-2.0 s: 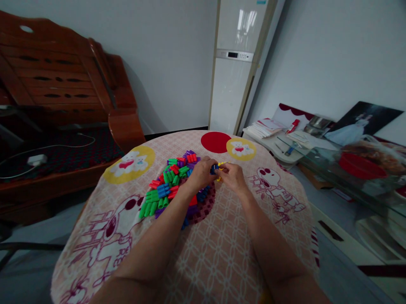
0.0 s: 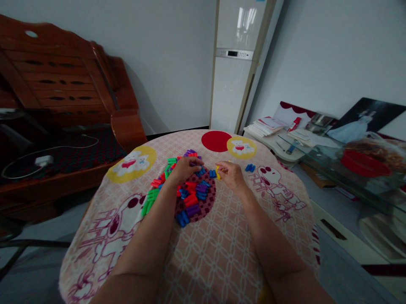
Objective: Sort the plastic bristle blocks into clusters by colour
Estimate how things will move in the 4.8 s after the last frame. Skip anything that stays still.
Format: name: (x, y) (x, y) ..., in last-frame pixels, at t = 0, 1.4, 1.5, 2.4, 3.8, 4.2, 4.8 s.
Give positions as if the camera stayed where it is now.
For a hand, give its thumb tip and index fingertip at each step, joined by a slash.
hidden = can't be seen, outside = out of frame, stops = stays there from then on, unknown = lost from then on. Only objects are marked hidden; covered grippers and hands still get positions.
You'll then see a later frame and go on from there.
blue bristle block: (201, 172) (251, 165) stops
left hand: (202, 169)/(203, 166) (206, 165)/(209, 164) (204, 169)/(207, 167) (212, 169)/(211, 168) (199, 172)/(201, 171) stops
right hand: (219, 171)/(213, 165) (255, 163)/(253, 166) (257, 162)/(254, 165) (215, 171)/(214, 173) (200, 197)/(205, 193) (220, 173)/(221, 174) (206, 187)/(206, 187)

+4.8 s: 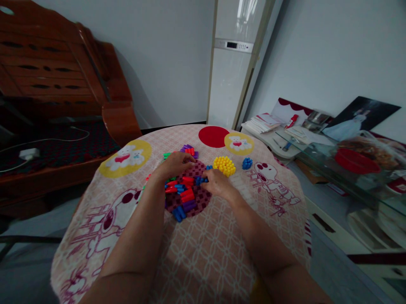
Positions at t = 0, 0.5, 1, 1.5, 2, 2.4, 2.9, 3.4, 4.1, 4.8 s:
blue bristle block: (200, 180) (250, 157) (252, 164) (251, 166) hidden hidden hidden hidden hidden hidden
blue bristle block: hidden hidden hidden (162, 187) (162, 187) (164, 181) (166, 175) (211, 167) (255, 165) hidden
left hand: (194, 165)/(196, 165) (191, 166)/(193, 166) (191, 167)/(192, 167) (178, 178)/(184, 175) (184, 191)/(189, 181) (176, 187)/(190, 180) (166, 184)/(167, 179) (206, 169)/(207, 159) (198, 165)/(198, 162) (181, 186)/(184, 183)
right hand: (203, 183)/(203, 183) (254, 158)/(251, 158) (257, 163)/(256, 165) (259, 161)/(256, 165) (245, 151)/(242, 156) (245, 150)/(242, 155) (241, 152)/(239, 156) (216, 167)/(217, 171) (260, 164)/(260, 166) (252, 155)/(250, 160)

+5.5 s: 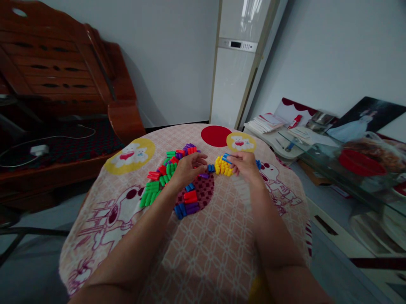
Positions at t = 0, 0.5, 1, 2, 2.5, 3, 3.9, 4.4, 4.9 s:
blue bristle block: (189, 187) (189, 187) (189, 187) (259, 165) (256, 168) (256, 168) hidden hidden hidden
blue bristle block: (181, 210) (181, 210) (181, 210) (181, 210) (181, 210) (181, 210) (191, 185) (249, 163) (249, 164)
left hand: (209, 168)/(207, 160) (205, 166)/(205, 163) (189, 160)/(188, 158) (187, 156)/(186, 156) (187, 156)/(186, 156) (184, 156)/(183, 156) (177, 167)/(180, 163) (177, 161)/(178, 161) (151, 157)/(156, 153)

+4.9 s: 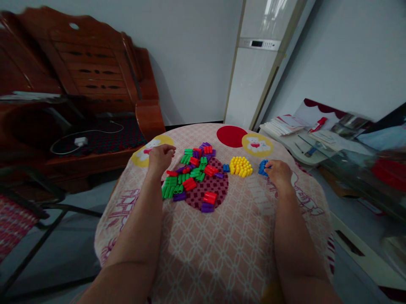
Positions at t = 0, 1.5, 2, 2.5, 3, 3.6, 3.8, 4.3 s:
green bristle block: hidden hidden hidden (238, 175) (250, 181) (252, 183) (251, 183) (250, 188)
left hand: (172, 152)/(175, 150) (204, 158)/(208, 157) (189, 176)/(195, 172) (238, 174)/(239, 169) (242, 188)/(246, 183) (247, 199)/(246, 199) (246, 198)/(246, 199) (227, 171)/(226, 167)
right hand: (266, 169)/(265, 168) (255, 159)/(254, 160) (239, 181)/(239, 185) (242, 184)/(239, 183) (251, 181)/(250, 179) stops

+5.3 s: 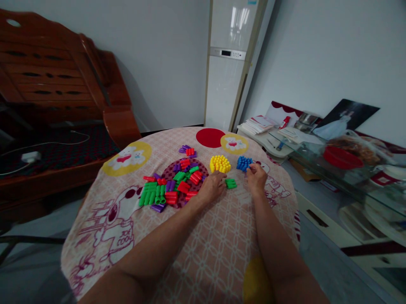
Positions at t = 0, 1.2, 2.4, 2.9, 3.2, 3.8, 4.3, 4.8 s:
green bristle block: (231, 183) (264, 177) (266, 182) stops
green bristle block: hidden hidden (221, 177) (235, 181) (253, 183) (266, 178) stops
left hand: (223, 184)/(227, 178) (187, 168)/(187, 168) (218, 179)/(219, 177) (223, 179)/(225, 176) (220, 177)/(223, 176) (218, 177)/(222, 175) (196, 167)/(199, 166) (151, 181)/(150, 180)
right hand: (248, 169)/(247, 167) (264, 176)/(266, 177) (232, 176)/(228, 171) (240, 183)/(239, 182) (258, 182)/(255, 181) (267, 176)/(267, 180) (267, 176)/(268, 178) (250, 175)/(251, 179)

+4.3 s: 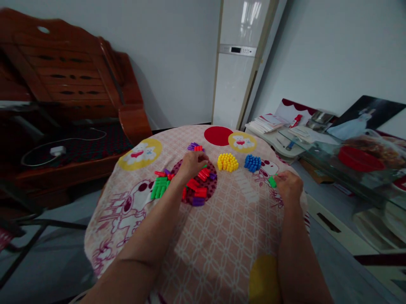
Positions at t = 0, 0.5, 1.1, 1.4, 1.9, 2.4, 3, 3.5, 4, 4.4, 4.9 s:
green bristle block: hidden hidden (174, 161) (223, 176) (236, 176) (256, 178) (277, 179) (277, 179) (277, 179) (277, 179) hidden
green bristle block: hidden hidden hidden hidden hidden hidden hidden (183, 184) (193, 177) (219, 178) (255, 173)
left hand: (204, 164)/(207, 163) (161, 177)/(161, 175) (175, 166)/(176, 161) (222, 175)/(221, 172) (234, 178)/(235, 172) (218, 165)/(219, 163) (166, 180)/(165, 182) (181, 186)/(182, 184) (194, 178)/(197, 171) (220, 179)/(215, 174) (219, 178)/(216, 176)
right hand: (275, 175)/(277, 177) (258, 174)/(258, 178) (242, 176)/(242, 178) (222, 183)/(221, 179) (240, 177)/(236, 177) unknown

